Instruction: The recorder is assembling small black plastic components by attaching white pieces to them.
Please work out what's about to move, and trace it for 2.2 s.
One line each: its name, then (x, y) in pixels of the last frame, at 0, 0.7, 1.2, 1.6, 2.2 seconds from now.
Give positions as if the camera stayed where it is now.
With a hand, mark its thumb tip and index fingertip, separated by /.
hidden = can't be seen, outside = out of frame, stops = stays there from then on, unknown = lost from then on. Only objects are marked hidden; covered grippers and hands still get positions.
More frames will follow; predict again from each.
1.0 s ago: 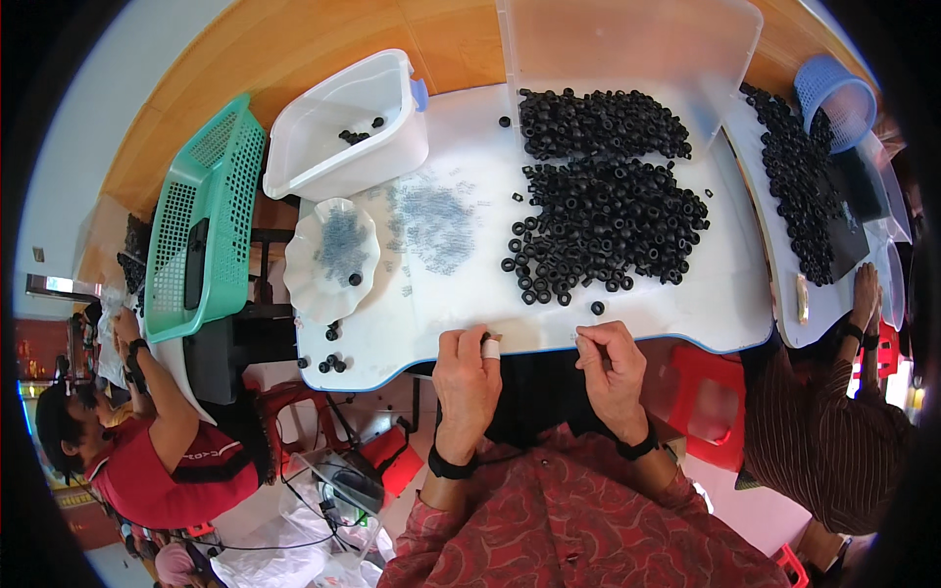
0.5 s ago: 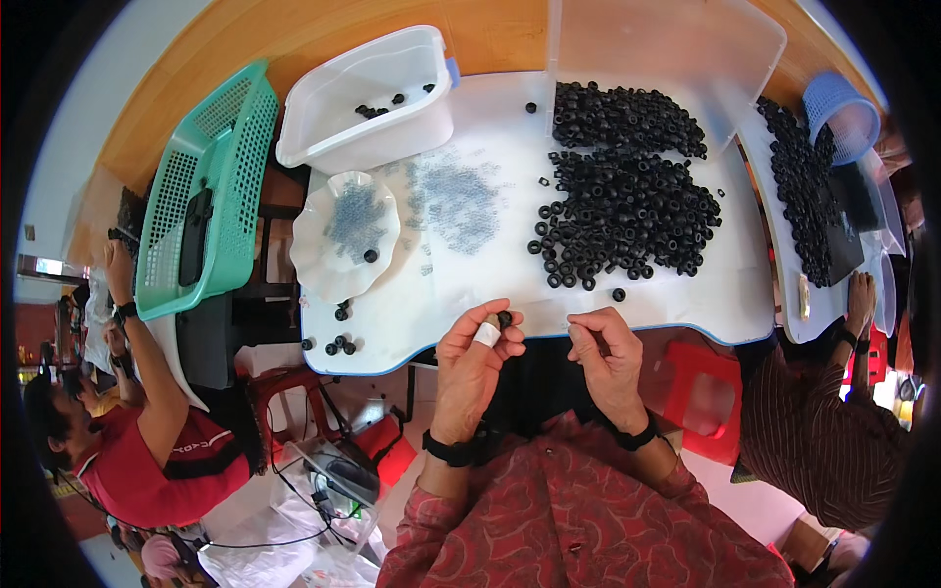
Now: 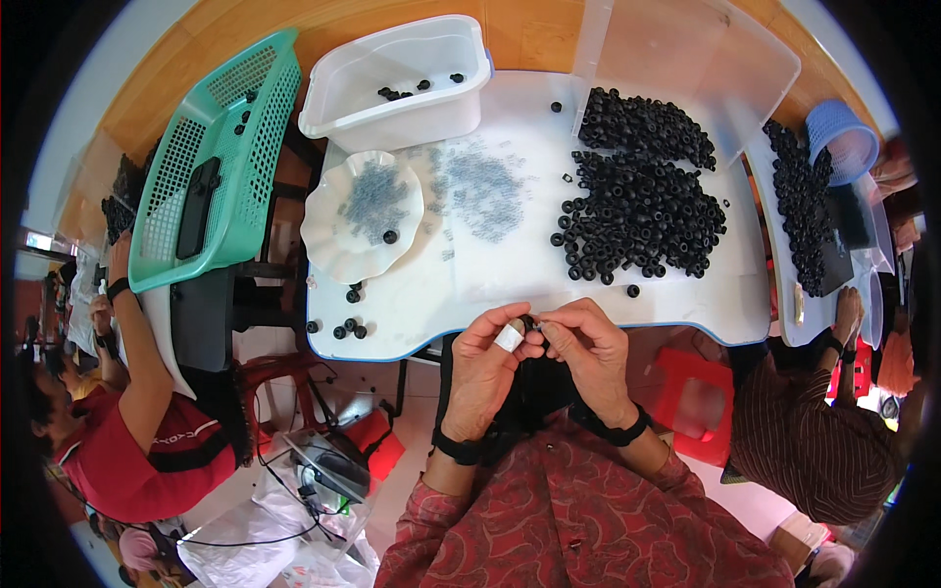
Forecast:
small black plastic ring: (526, 322) (526, 340) (523, 341) (530, 346) (540, 345)
left hand: (515, 327)/(524, 306) (518, 341)/(527, 322) (511, 341)/(526, 324) (523, 344)/(535, 329) (533, 346)/(542, 330)
right hand: (551, 328)/(543, 316) (541, 343)/(538, 337) (540, 339)/(535, 338) (542, 346)/(542, 344) (551, 345)/(549, 340)

